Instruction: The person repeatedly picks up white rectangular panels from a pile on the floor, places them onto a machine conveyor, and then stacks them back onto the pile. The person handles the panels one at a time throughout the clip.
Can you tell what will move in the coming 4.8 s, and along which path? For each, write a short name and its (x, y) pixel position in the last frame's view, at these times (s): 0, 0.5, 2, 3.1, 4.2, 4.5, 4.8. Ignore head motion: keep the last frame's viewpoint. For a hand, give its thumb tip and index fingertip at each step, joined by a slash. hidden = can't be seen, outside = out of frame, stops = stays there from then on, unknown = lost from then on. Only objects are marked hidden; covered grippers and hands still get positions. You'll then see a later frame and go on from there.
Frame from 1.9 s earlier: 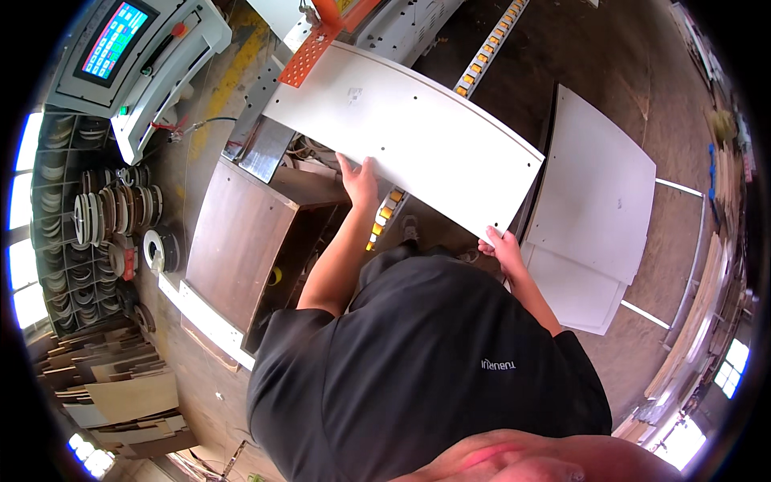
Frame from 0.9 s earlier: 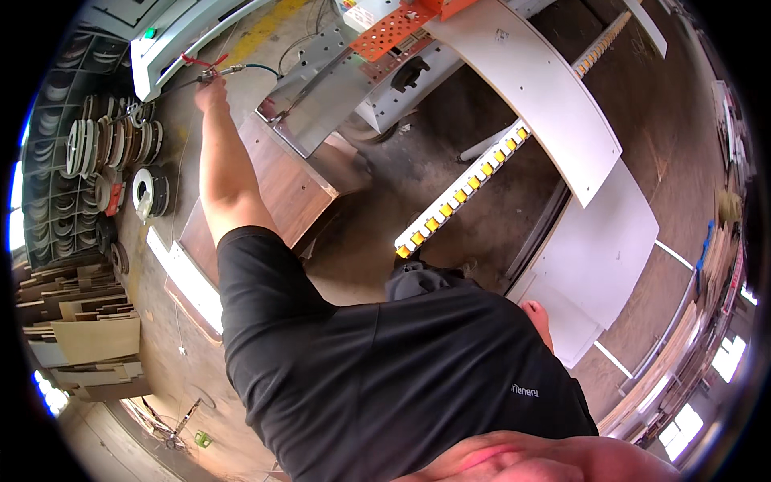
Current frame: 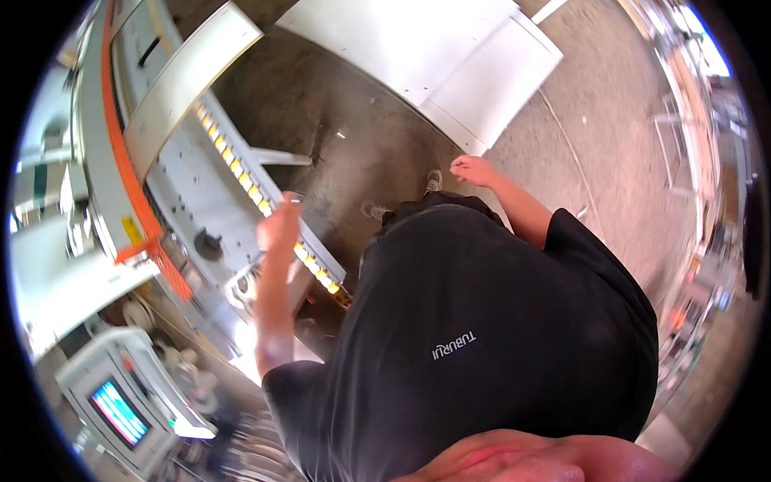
air blow gun with long nozzle: (290, 201) (477, 119) (211, 382) hidden hidden hidden hidden
left hand: (292, 210)/(287, 201) (434, 142)/(431, 130) (220, 361)/(218, 362) (204, 286)/(202, 286) (413, 206)/(410, 209) (421, 209)/(417, 211) (417, 203)/(412, 205)
right hand: (455, 170)/(456, 170) (505, 248)/(501, 251) (415, 151)/(423, 153) (461, 165)/(461, 169) (491, 134)/(501, 149) (484, 135)/(499, 150) (493, 144)/(500, 156)

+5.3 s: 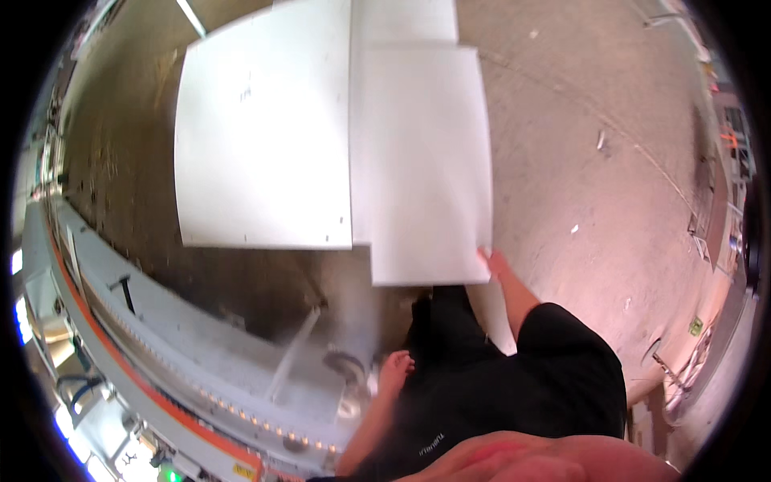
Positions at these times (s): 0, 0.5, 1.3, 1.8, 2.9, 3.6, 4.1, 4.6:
plain white rectangular panel: (428, 163) (380, 257) (329, 373) (316, 461) outside outside stops
left hand: (407, 356)/(408, 352) (373, 349)/(369, 339) (316, 407)/(320, 404) (333, 455)/(344, 449) (351, 456)/(354, 456) (308, 440)/(304, 437) outside unknown
right hand: (475, 248)/(482, 252) (426, 286)/(422, 293) (457, 242)/(447, 243) (410, 269)/(415, 260) (357, 390)/(365, 374) (384, 343)/(390, 335) (490, 280)/(495, 275) (482, 213)/(484, 215)

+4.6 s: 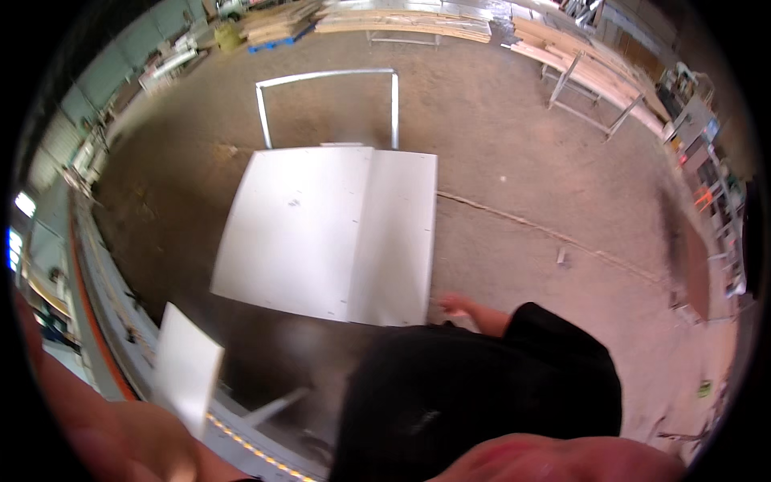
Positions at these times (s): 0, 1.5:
left hand: (224, 374)/(153, 287) (287, 303)/(289, 307)
right hand: (439, 301)/(442, 306) (415, 343)/(420, 346)

